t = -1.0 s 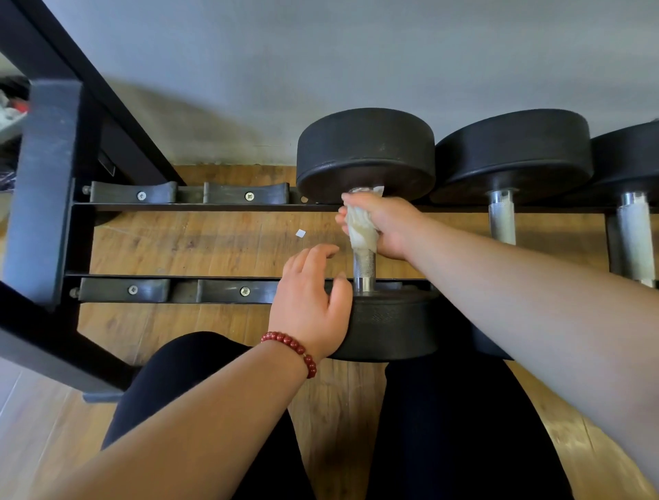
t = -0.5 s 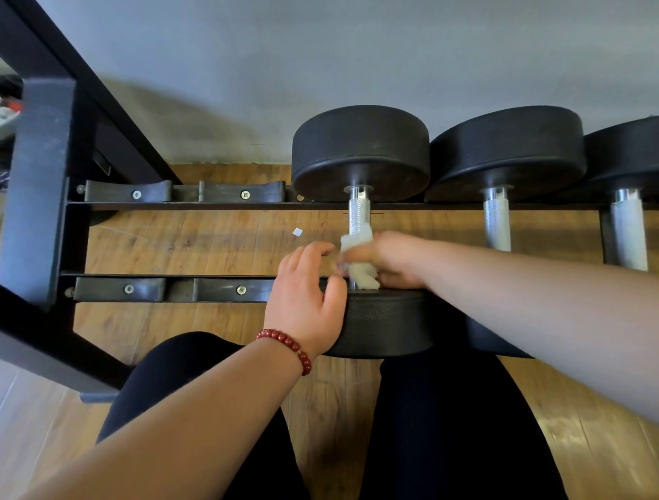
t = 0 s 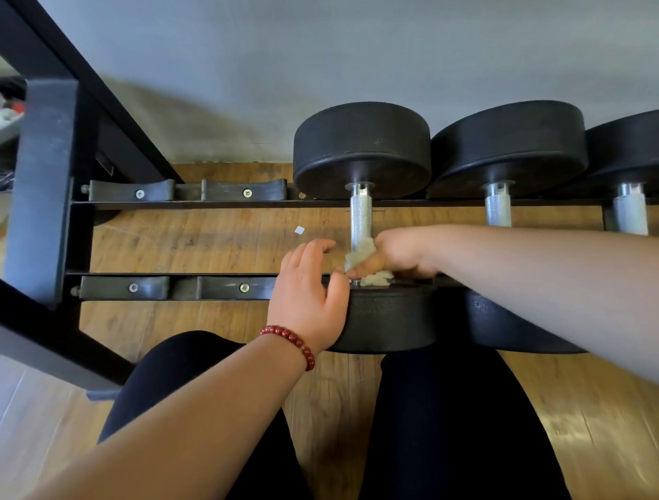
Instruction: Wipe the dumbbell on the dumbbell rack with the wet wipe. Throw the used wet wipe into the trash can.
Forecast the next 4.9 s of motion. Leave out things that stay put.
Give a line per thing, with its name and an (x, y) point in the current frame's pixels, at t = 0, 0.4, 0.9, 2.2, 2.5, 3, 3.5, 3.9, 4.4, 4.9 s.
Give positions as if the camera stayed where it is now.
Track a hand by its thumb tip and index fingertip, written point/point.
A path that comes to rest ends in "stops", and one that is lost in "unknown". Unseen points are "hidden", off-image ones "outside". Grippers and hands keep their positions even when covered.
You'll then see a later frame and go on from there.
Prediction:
crumpled white wet wipe: (366, 263) (361, 260) (361, 261) (359, 261) (358, 262) (360, 260) (380, 252) (370, 268) (281, 125) hidden
left hand: (338, 266)/(336, 238) (338, 263)/(336, 237) (341, 266)/(341, 239) (326, 284)/(333, 278) (325, 283)/(332, 276) (325, 284)/(332, 278) (329, 287)/(332, 274) (287, 262)/(277, 221) unknown
right hand: (341, 275)/(347, 272) (335, 276)/(351, 265) (337, 276)/(353, 264) (327, 273)/(351, 261) (330, 278)/(358, 265) (331, 273)/(349, 264) (365, 263)/(379, 261) (397, 268)/(365, 223) (366, 119)/outside unknown

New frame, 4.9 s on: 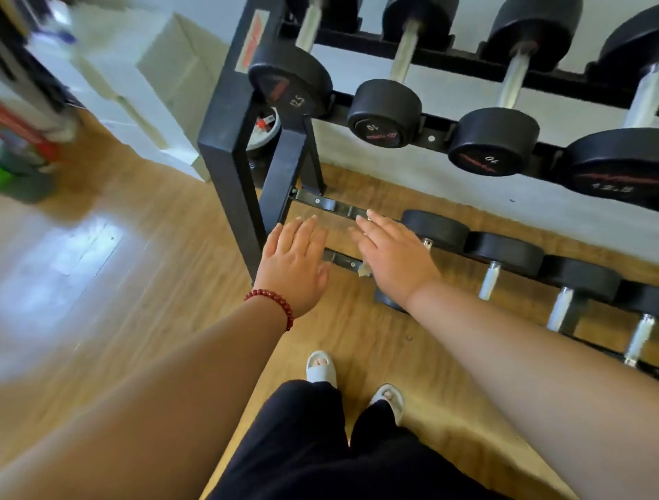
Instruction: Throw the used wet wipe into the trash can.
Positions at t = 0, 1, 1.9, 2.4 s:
crumpled white wet wipe: (364, 268) (72, 202) (75, 62) (117, 20)
left hand: (326, 266)/(320, 228) (7, 211)/outside (47, 56)/(47, 29) (71, 18)/outside
right hand: (376, 260)/(360, 234) (89, 204)/(62, 181) (75, 47)/(65, 30) (120, 34)/(119, 13)

